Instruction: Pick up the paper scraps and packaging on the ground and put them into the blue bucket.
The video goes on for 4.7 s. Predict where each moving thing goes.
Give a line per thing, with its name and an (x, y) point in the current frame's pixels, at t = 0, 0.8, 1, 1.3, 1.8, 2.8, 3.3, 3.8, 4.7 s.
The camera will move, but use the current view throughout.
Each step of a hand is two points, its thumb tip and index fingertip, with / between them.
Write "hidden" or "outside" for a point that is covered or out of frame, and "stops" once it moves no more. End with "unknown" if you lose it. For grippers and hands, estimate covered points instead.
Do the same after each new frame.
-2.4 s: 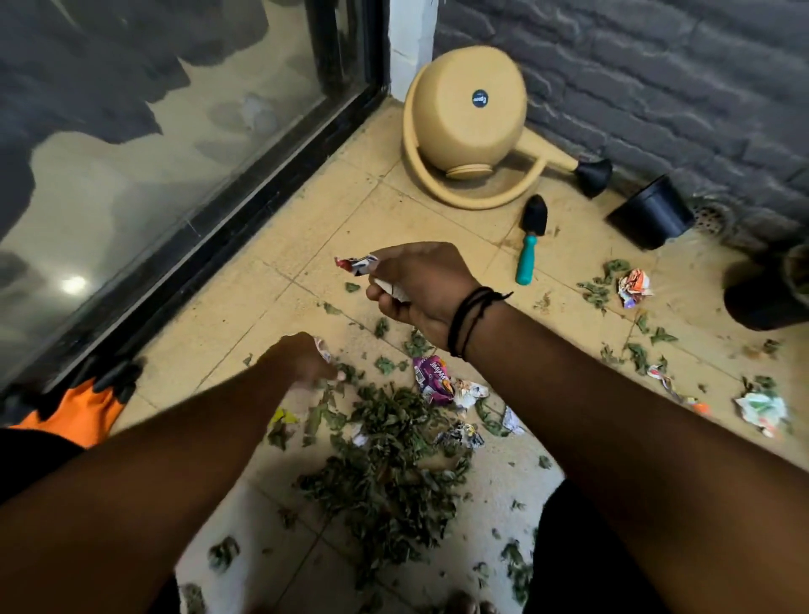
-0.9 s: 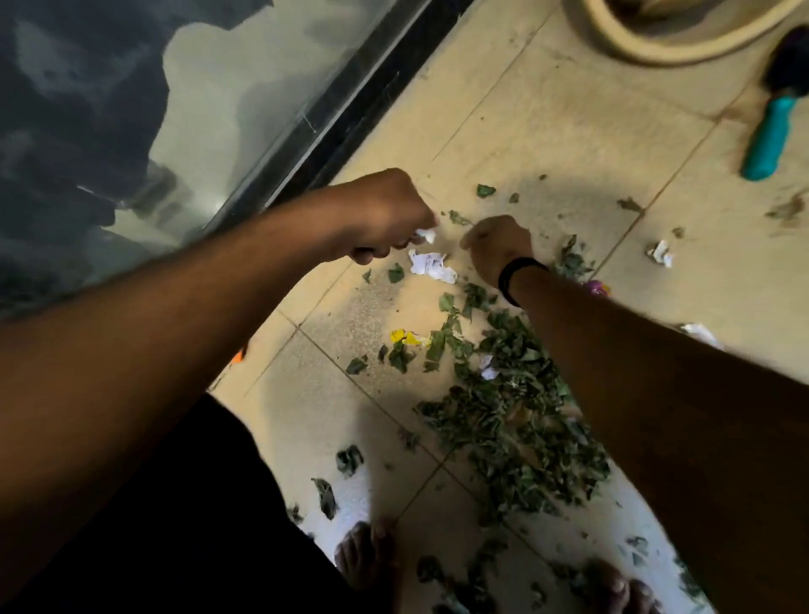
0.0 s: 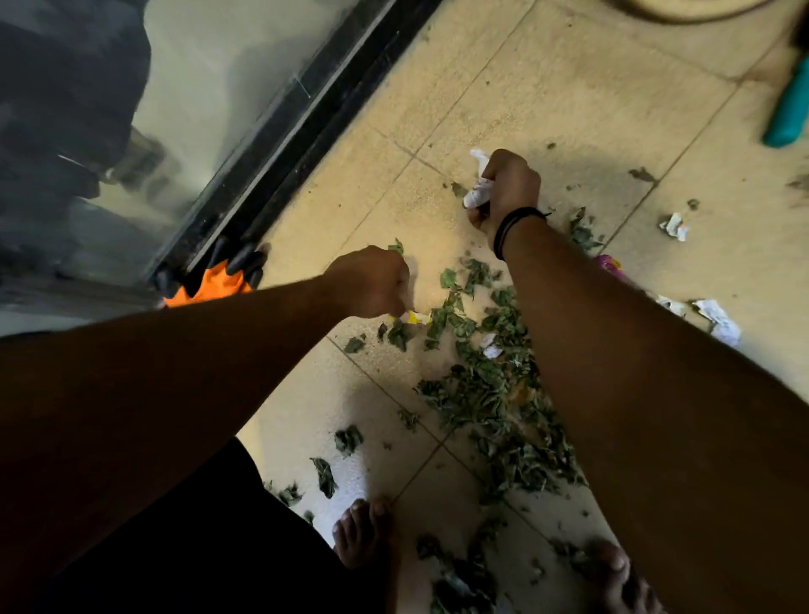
bunch of paper scraps: hidden (525, 182) (579, 162) (586, 190) hidden hidden hidden hidden hidden
crumpled white paper: (479, 184) (514, 154) (571, 142) (590, 166) hidden hidden (619, 254) (699, 249) (564, 379)
yellow candy wrapper: (412, 317) (421, 222) (422, 193) (459, 210) (484, 185) (487, 187) (540, 190) (617, 227) (566, 250)
small white paper scrap: (489, 346) (489, 346) (489, 346) (489, 346) (489, 346) (493, 330) (567, 283) (620, 257) (563, 279)
left hand: (407, 315)/(399, 300) (422, 211)/(412, 208) (426, 180)/(433, 184) (489, 204)/(492, 205) (496, 205)/(495, 217) (508, 198)/(510, 209) (557, 194)/(558, 220) (639, 228)/(626, 256) (577, 271)/(580, 276)
right hand: (484, 178)/(476, 163) (532, 137)/(514, 143) (594, 121)/(564, 129) (593, 131)/(580, 147) (503, 188)/(511, 207) (490, 330)/(477, 332) (576, 279)/(585, 283) (653, 255)/(656, 246) (535, 373)/(529, 368)

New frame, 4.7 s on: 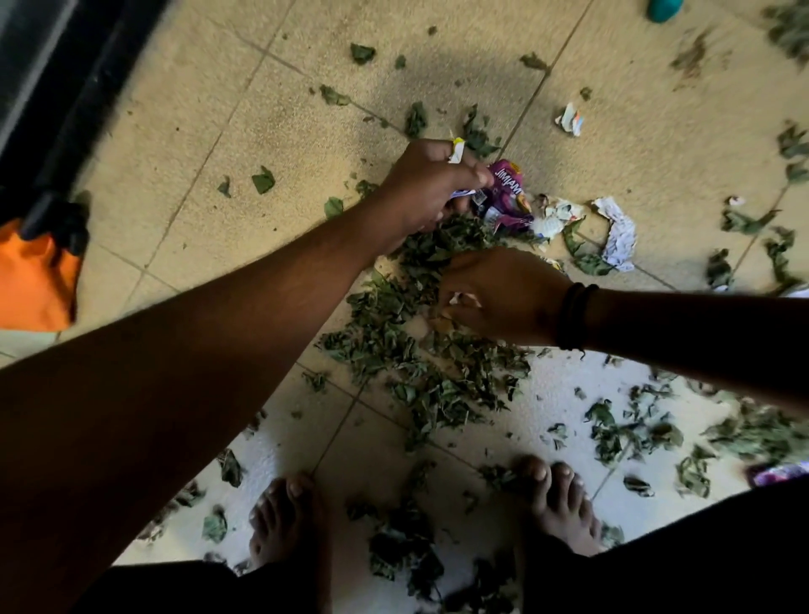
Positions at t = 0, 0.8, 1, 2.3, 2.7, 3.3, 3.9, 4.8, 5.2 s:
crumpled white paper: (463, 299) (576, 201) (607, 174) (670, 147) hidden hidden hidden hidden hidden
yellow candy wrapper: (456, 149) (472, 168) (455, 143) (447, 151) (520, 237) hidden hidden hidden hidden
small white paper scrap: (463, 194) hidden hidden (449, 123) (530, 173) hidden hidden hidden hidden
red and white wrapper scrap: hidden hidden hidden (457, 180) (556, 296) hidden hidden hidden hidden
small torn white carton piece: (570, 120) (570, 120) (570, 120) (655, 129) hidden hidden hidden hidden hidden
left hand: (474, 180)/(478, 186) (483, 203)/(472, 209) (477, 169)/(470, 181) (425, 82)/(478, 111) (449, 114)/(594, 108) unknown
right hand: (442, 302)/(437, 299) (509, 209)/(489, 209) (601, 159)/(570, 156) (640, 121)/(637, 127) unknown

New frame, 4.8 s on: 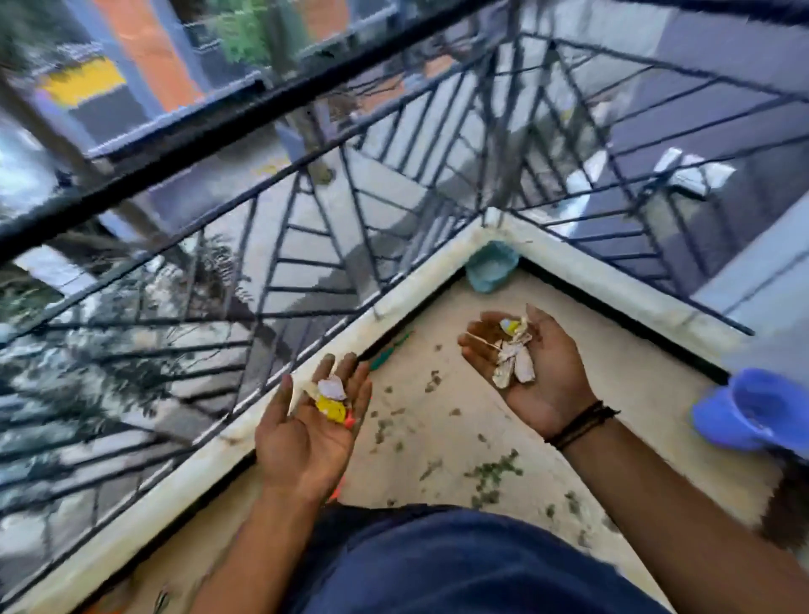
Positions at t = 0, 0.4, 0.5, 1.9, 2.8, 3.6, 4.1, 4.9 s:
bunch of paper scraps: (512, 352) (679, 364) (701, 355) (804, 410) hidden hidden hidden hidden
crumpled white paper: (523, 365) (689, 382) (711, 373) (802, 411) hidden hidden hidden hidden
yellow candy wrapper: (331, 408) (515, 313) (537, 300) hidden hidden hidden hidden hidden
small white paper scrap: (331, 387) (524, 299) (548, 289) hidden hidden hidden hidden hidden
red and white wrapper scrap: (348, 419) (523, 328) (545, 316) (797, 378) hidden hidden hidden hidden
left hand: (308, 377)/(340, 357) (515, 266)/(537, 286) (541, 255)/(569, 276) (796, 378)/outside outside outside (791, 396)/(760, 401) (656, 478)/(638, 475)
right hand: (520, 308)/(479, 321) (701, 337)/(670, 325) (732, 330)/(700, 312) outside outside outside (565, 304)/(579, 312) (491, 310)/(498, 321)

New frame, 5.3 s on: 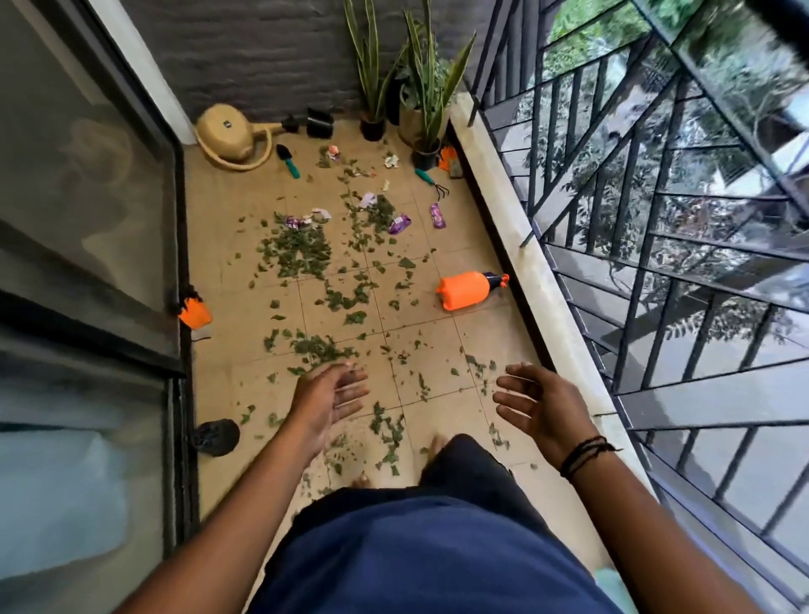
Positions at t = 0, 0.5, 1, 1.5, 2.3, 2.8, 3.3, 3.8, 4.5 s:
purple JimJam wrapper: (296, 223) (296, 223) (296, 223) (296, 223) (296, 223) (296, 223) (293, 212) (283, 221) (322, 223)
left hand: (352, 361)/(363, 358) (365, 237)/(372, 239) (308, 190)/(316, 197) (254, 107)/(260, 114) (291, 166)/(291, 166) (291, 224)/(294, 226) (289, 209)/(292, 218) (272, 211)/(273, 220) (306, 218)/(308, 220)
right hand: (522, 363)/(506, 366) (512, 225)/(501, 230) (427, 139)/(420, 148) (347, 86)/(338, 94) (305, 168)/(303, 162) (298, 215)/(298, 217) (290, 212)/(291, 215) (293, 220)/(295, 218) (323, 215)/(323, 223)

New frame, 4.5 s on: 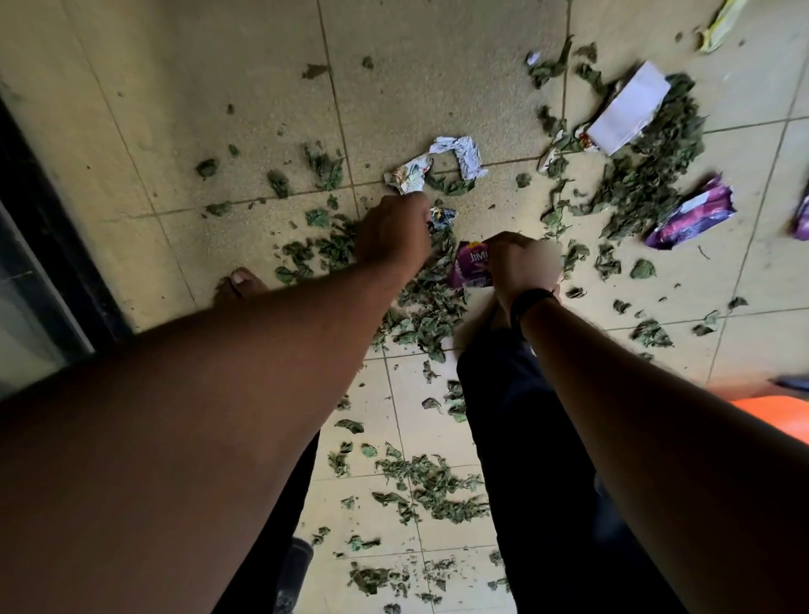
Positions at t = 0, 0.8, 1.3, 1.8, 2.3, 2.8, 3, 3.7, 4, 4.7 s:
purple JimJam wrapper: (471, 263) (431, 295) (432, 282) (479, 215) (477, 201) (492, 236) (560, 281) hidden hidden hidden
dark patterned foil wrapper: (440, 216) (385, 216) (423, 236) (447, 222) (471, 208) (498, 193) (561, 217) hidden hidden hidden
crumpled white and orange wrapper: (410, 173) (410, 173) (410, 173) (418, 181) (366, 159) (352, 158) (341, 182) hidden hidden hidden
left hand: (413, 211)/(420, 217) (379, 230)/(367, 226) (404, 227)/(398, 221) (403, 177)/(405, 159) (366, 167)/(355, 167) (340, 169)/(349, 160) (323, 179)/(340, 158) unknown
right hand: (479, 241)/(471, 249) (436, 250)/(427, 230) (428, 231)/(426, 230) (470, 145)/(478, 129) (475, 119)/(475, 118) (504, 163)/(502, 169) (555, 178)/(559, 158) unknown

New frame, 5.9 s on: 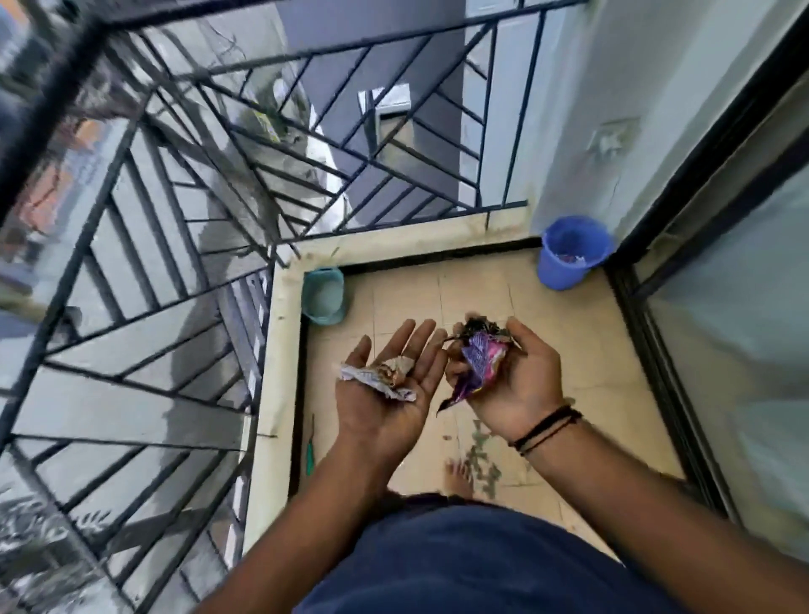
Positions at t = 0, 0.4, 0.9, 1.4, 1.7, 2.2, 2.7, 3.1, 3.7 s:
purple JimJam wrapper: (478, 365) (527, 242) (599, 161) (591, 230) (591, 236) (571, 237) (571, 237) (571, 237) hidden
dark patterned foil wrapper: (480, 332) (534, 203) (621, 124) (610, 209) (606, 224) (595, 238) hidden hidden hidden
crumpled white and orange wrapper: (380, 377) (438, 227) (537, 142) (560, 195) (567, 212) hidden hidden hidden hidden
left hand: (385, 334)/(424, 323) (454, 191)/(481, 194) (552, 123)/(573, 138) (573, 184)/(587, 200) (571, 209)/(585, 217) (564, 220)/(567, 235) (560, 216)/(562, 229) (605, 166)/(607, 175) (688, 227)/(673, 242)
right hand: (503, 315)/(465, 315) (560, 190)/(531, 182) (637, 131)/(614, 113) (621, 215)/(608, 200) (613, 228)/(602, 221) (609, 242)/(596, 238) (598, 238)/(583, 241) (642, 210)/(623, 215) (635, 316)/(633, 304)

